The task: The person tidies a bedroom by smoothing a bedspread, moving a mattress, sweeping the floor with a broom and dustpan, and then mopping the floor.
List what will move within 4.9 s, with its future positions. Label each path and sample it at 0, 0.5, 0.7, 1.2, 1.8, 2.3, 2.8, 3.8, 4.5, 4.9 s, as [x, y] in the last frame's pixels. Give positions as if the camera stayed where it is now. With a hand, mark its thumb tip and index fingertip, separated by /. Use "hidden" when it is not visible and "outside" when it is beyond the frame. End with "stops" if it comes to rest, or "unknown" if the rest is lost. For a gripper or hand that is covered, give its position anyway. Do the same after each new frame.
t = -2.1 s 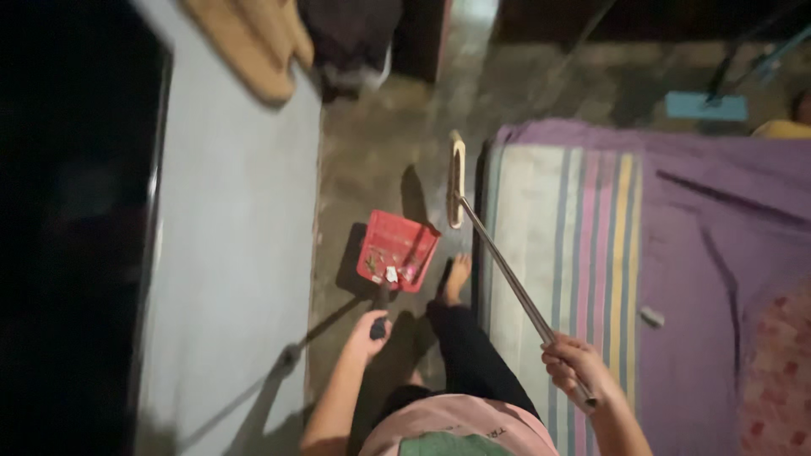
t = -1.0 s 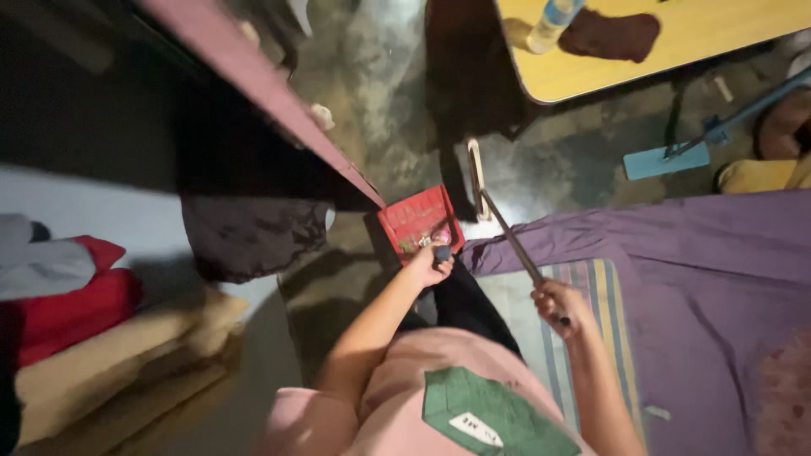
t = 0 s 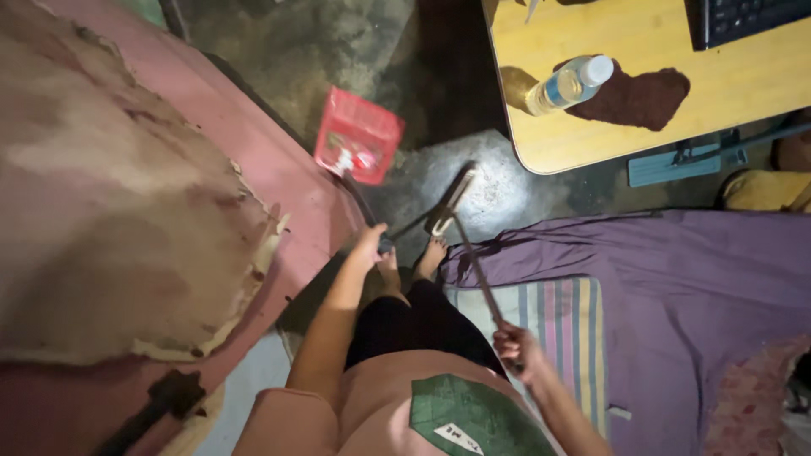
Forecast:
red long-handled dustpan: [357, 144] [343, 129] [354, 156] [336, 150] [335, 152] [329, 76] [332, 76] [347, 78] stops
broom with metal handle: [474, 263] [433, 233] [440, 260] [399, 227] [429, 106] outside outside outside hidden hidden
blue flat mop: [738, 148] [738, 148] [738, 148] [738, 148] [738, 148] [738, 148] [738, 148] [738, 148] [738, 148] [805, 53]
left hand: [388, 219]/[383, 225] [359, 214]/[360, 220] [351, 223]/[350, 229] [320, 244]/[319, 249] [338, 209]/[339, 223] [319, 60]/[317, 76] outside [758, 80]/outside outside outside
right hand: [502, 321]/[507, 334] [461, 297]/[466, 316] [472, 337]/[476, 356] [425, 282]/[425, 295] [464, 156]/[452, 155] outside outside [753, 199]/[746, 180] outside outside

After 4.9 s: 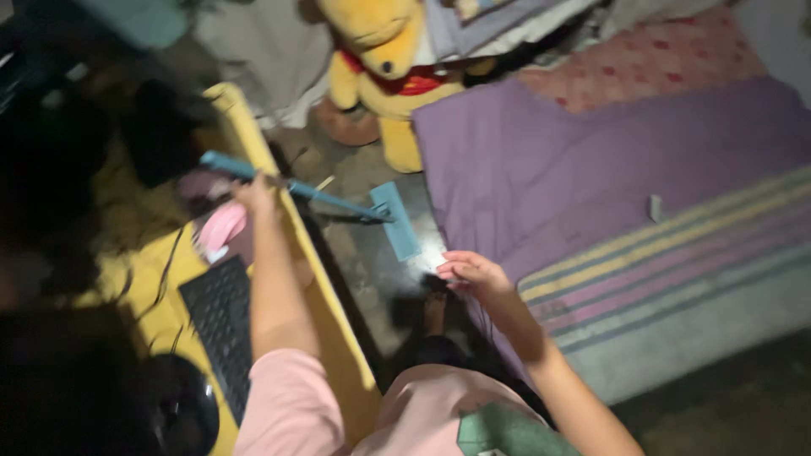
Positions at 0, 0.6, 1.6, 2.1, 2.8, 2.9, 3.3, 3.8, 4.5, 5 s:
blue flat mop: [310, 193] [391, 209] outside outside [684, 445] [701, 441] [755, 446] outside outside outside
left hand: [259, 165]/[240, 166] [431, 191]/[415, 200] outside outside outside outside outside outside outside outside
right hand: [459, 265]/[445, 256] [544, 325]/[529, 310] outside outside outside outside outside outside outside outside

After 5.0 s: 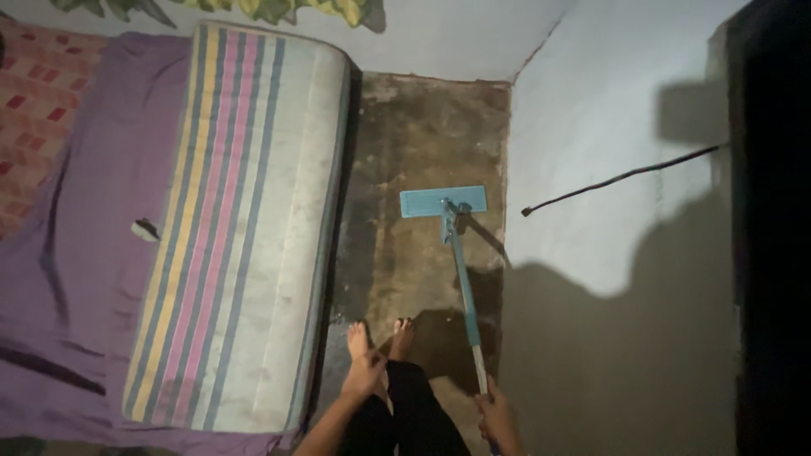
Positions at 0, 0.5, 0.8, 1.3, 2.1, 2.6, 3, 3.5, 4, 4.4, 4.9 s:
blue flat mop: [464, 285] [457, 161] [425, 212] [393, 140] [381, 162] [413, 153] [477, 301] [488, 271] [504, 228] [521, 331] [495, 296]
left hand: [388, 357]/[385, 355] [400, 341]/[394, 342] [386, 318]/[382, 316] [360, 297]/[357, 293] [349, 273]/[348, 275] [365, 294]/[363, 293] [395, 369]/[389, 369] [414, 410]/[411, 410] [399, 410]/[394, 390] [418, 417]/[415, 411] [408, 418]/[407, 409]
right hand: [480, 390]/[490, 369] [457, 232]/[458, 223] [435, 310]/[442, 286] [394, 213]/[401, 191] [361, 239]/[369, 221] [413, 227]/[422, 213] [497, 422]/[503, 400] [502, 362]/[503, 348] [524, 314]/[537, 287] outside/[557, 449] [496, 402]/[501, 390]

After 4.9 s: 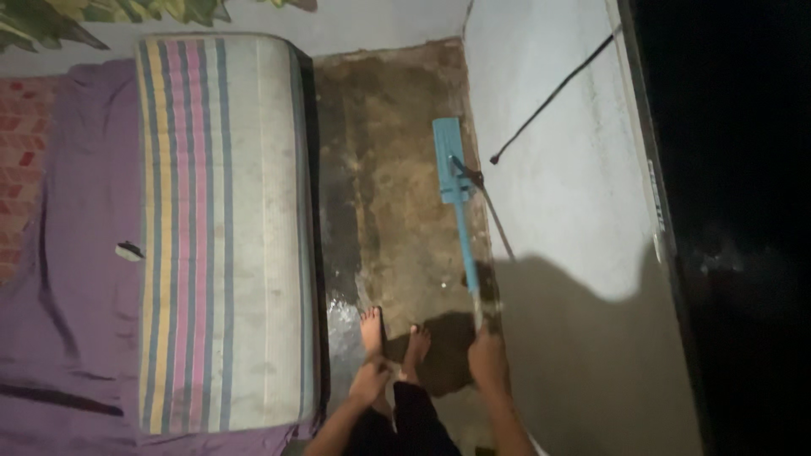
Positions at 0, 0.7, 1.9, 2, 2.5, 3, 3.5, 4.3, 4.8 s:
blue flat mop: [464, 238] [491, 282] [476, 299] [472, 333] [478, 356] [417, 388] [406, 394] outside [446, 447]
left hand: [393, 368]/[392, 362] [396, 380]/[394, 377] [391, 401]/[388, 396] [387, 422]/[385, 418] outside outside/[402, 452] [439, 428]/[432, 424] outside outside
right hand: [480, 340]/[485, 329] [515, 395]/[520, 385] [494, 420]/[502, 395] outside/[501, 438] [482, 448]/[499, 421] outside outside outside outside

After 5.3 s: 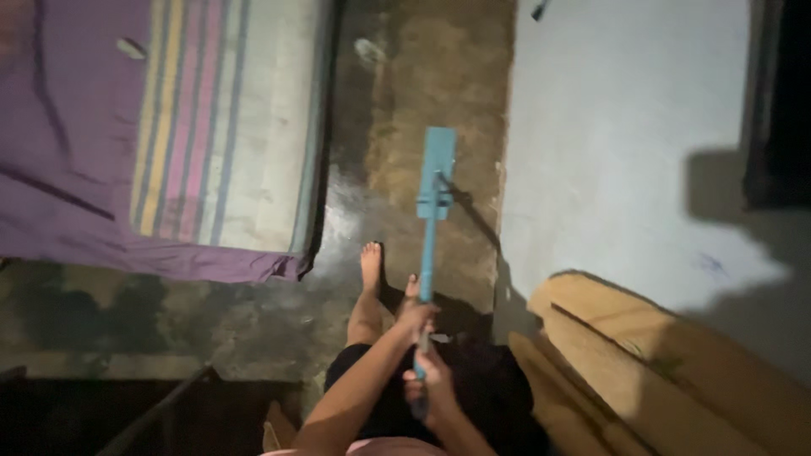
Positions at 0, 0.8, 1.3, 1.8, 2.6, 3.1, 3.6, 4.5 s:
blue flat mop: [428, 253] [473, 191] [362, 108] [485, 101] [377, 6] outside outside outside
left hand: [442, 305]/[436, 298] [485, 246]/[483, 250] [381, 154]/[372, 158] [497, 147]/[493, 150] [401, 46]/[393, 54] [452, 42]/[445, 37] outside outside
right hand: [423, 351]/[420, 345] [469, 274]/[468, 264] [361, 192]/[356, 205] [476, 173]/[474, 174] [384, 66]/[386, 80] [455, 43]/[449, 50] outside/[383, 6] outside

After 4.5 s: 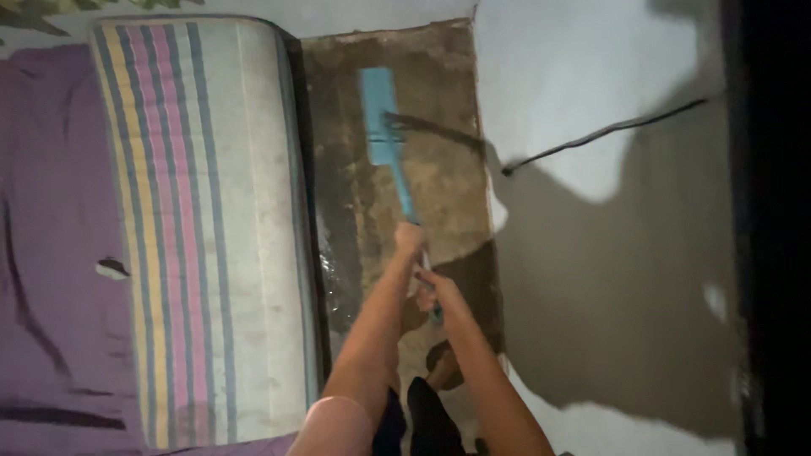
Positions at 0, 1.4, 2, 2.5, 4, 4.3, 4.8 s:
blue flat mop: [402, 187] [473, 405] outside outside outside outside outside
left hand: [424, 226]/[422, 231] [486, 449]/[469, 424] outside outside outside outside outside
right hand: [425, 271]/[414, 277] outside outside outside outside outside outside

